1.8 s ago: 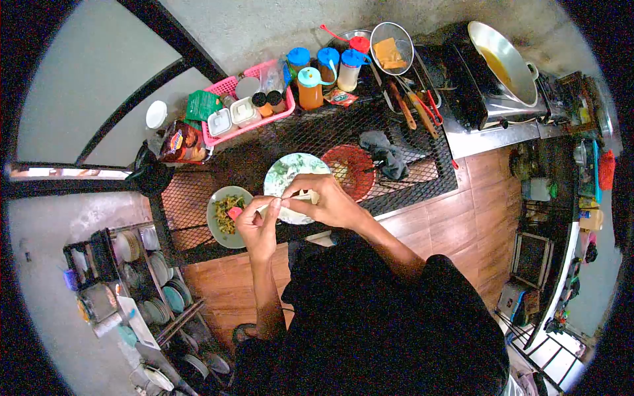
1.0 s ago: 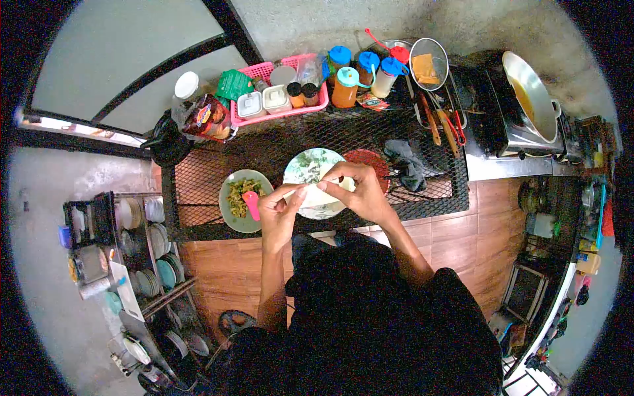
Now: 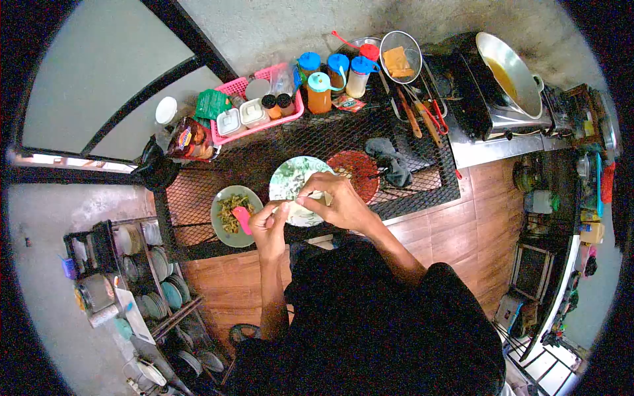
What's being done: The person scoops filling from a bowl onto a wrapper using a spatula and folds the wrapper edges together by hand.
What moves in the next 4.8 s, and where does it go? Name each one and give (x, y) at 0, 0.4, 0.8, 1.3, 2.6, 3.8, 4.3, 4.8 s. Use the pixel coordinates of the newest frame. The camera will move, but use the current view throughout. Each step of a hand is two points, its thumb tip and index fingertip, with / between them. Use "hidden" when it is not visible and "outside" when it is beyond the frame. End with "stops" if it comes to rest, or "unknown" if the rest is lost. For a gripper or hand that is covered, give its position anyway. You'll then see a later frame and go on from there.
pale square dough wrapper: (295, 206) (291, 206) (287, 194) (288, 193) (274, 197) (292, 203) (301, 205) (300, 207)
left hand: (287, 205)/(287, 201) (281, 202)/(285, 199) (275, 198)/(278, 191) (280, 197)/(279, 187) (275, 195)/(274, 192) (296, 203)/(295, 198) (292, 206)/(291, 198) (297, 211)/(296, 206)
right hand: (302, 202)/(304, 197) (301, 204)/(302, 199) (305, 187)/(307, 168) (301, 188)/(303, 171) (305, 112)/(323, 81) (308, 196)/(307, 188) (310, 200)/(310, 196) (310, 205)/(311, 201)

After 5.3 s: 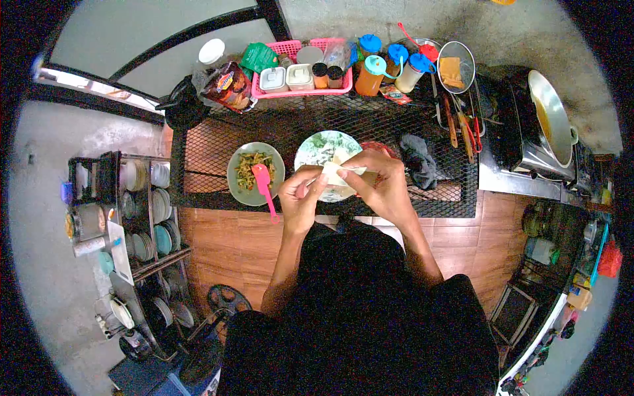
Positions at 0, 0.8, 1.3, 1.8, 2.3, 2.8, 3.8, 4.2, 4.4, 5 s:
pale square dough wrapper: (334, 174) (317, 164) (319, 166) (318, 173) (313, 168) (316, 168) (329, 181) (330, 178) stops
left hand: (325, 179)/(325, 171) (308, 174)/(311, 172) (310, 178)/(310, 167) (310, 179)/(303, 163) (300, 173)/(296, 160) (311, 179)/(303, 165) (310, 180)/(308, 169) (309, 176)/(311, 168) (317, 176)/(317, 167) (313, 169)/(314, 159)
right hand: (344, 176)/(346, 170) (324, 169)/(329, 164) (325, 167)/(329, 162) (329, 172)/(331, 167) (325, 172)/(328, 163) (325, 172)/(328, 166) (326, 174)/(325, 166) (324, 164)/(327, 161) (325, 160)/(327, 159) (323, 160)/(325, 155)

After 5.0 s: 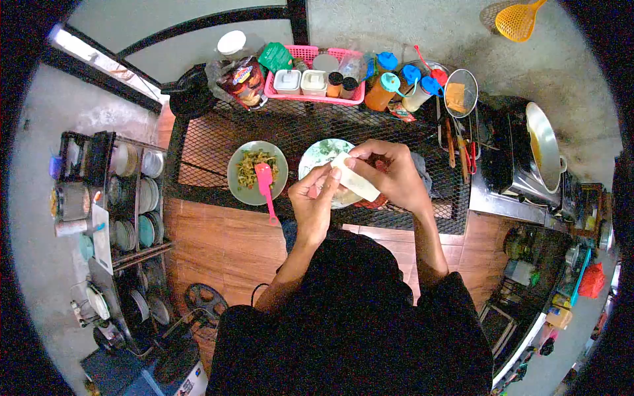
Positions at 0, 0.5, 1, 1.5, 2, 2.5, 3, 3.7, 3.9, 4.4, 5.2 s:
pale square dough wrapper: (354, 178) (351, 179) (351, 182) (349, 180) (331, 164) (332, 155) (340, 158) (338, 159) (340, 160) (345, 156) (341, 165)
left hand: (337, 172)/(337, 162) (336, 168)/(339, 162) (332, 168)/(334, 162) (327, 166)/(332, 162) (308, 158)/(313, 153) (306, 164)/(322, 151) (313, 169)/(326, 151) (327, 163)/(328, 149) (330, 159)/(331, 147) (326, 156)/(337, 144) (325, 166)/(333, 152)
right hand: (351, 164)/(352, 160) (347, 162)/(350, 156) (346, 161)/(349, 158) (346, 158)/(347, 154) (349, 167)/(352, 153) (358, 176)/(368, 167) (365, 176)/(375, 162) (358, 172)/(361, 160) (359, 175)/(363, 161) (364, 183)/(375, 165) (353, 189)/(365, 168)

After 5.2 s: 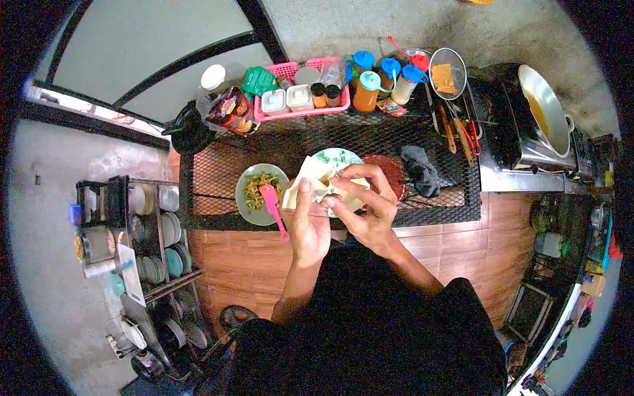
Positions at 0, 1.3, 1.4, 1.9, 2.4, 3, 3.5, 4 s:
pale square dough wrapper: (314, 180) (318, 180) (317, 181) (317, 179) (316, 183) (319, 182) (323, 183) (327, 189)
left hand: (299, 185)/(308, 168) (314, 179)/(319, 172) (316, 178)/(319, 173) (315, 177)/(321, 173) (263, 179)/(324, 171) (304, 180)/(326, 172) (309, 181)/(331, 177) (316, 184)/(330, 184)
right hand: (330, 201)/(334, 180) (338, 184)/(340, 178) (338, 183)/(341, 176) (339, 184)/(342, 176) (342, 178)/(348, 159) (335, 190)/(339, 177) (341, 187)/(340, 180) (344, 187)/(345, 177)

